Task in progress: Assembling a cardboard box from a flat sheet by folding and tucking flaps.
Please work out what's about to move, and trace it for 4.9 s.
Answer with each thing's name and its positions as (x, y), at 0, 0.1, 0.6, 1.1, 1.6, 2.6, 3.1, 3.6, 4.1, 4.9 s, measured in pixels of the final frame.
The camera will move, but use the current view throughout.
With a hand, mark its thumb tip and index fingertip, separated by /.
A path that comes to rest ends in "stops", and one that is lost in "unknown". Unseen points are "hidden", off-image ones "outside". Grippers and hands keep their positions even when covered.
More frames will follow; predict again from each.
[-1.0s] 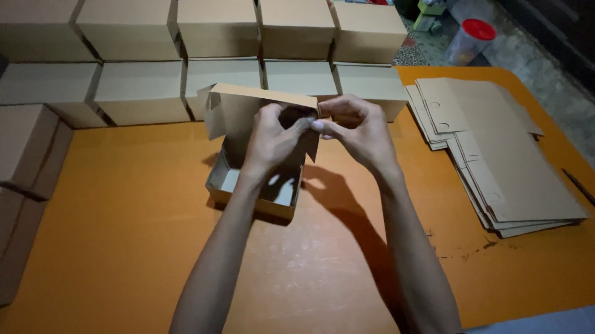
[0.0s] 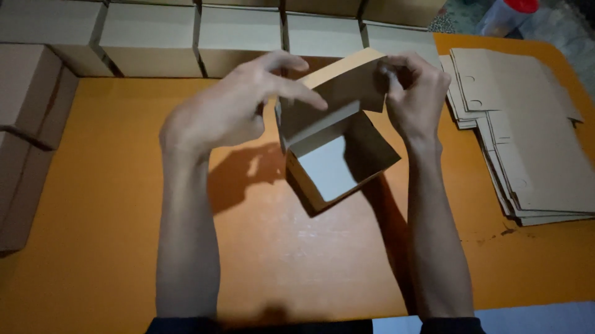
open-lid cardboard box: (339, 135) (345, 137) (375, 148) (378, 132) (385, 130) (391, 129) (391, 129) (391, 130) (394, 130) (399, 132)
left hand: (244, 112)/(322, 108) (253, 123)/(318, 119) (318, 138)/(305, 138) (328, 152)/(322, 161) (352, 145)/(350, 151) (351, 145)/(352, 159) (349, 143)/(358, 158) (355, 151)/(360, 148) (351, 173)/(357, 153) (353, 173)/(347, 155)
right hand: (386, 71)/(378, 62) (387, 69)/(374, 65) (374, 112)/(374, 102) (353, 158)/(358, 150) (354, 167)/(361, 159) (358, 170)/(362, 174) (364, 162)/(356, 161) (356, 159)/(372, 150) (355, 155)/(366, 151) (357, 157)/(363, 157)

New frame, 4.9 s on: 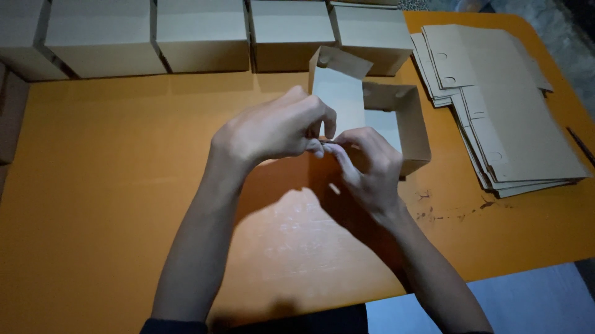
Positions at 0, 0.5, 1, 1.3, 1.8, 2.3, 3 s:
open-lid cardboard box: (367, 113) (370, 116) (374, 115) (338, 118) (334, 115) (310, 124) (293, 131)
left hand: (325, 159)/(317, 141) (318, 140)/(310, 136) (316, 139)/(320, 125) (288, 79)/(279, 54) (276, 86)/(307, 52) (254, 104)/(275, 70) (239, 140)/(263, 120)
right hand: (329, 142)/(334, 142) (333, 139)/(333, 139) (331, 141)/(325, 137) (433, 98)/(422, 93) (389, 104)/(394, 80) (364, 127)/(363, 93) (345, 132)/(342, 109)

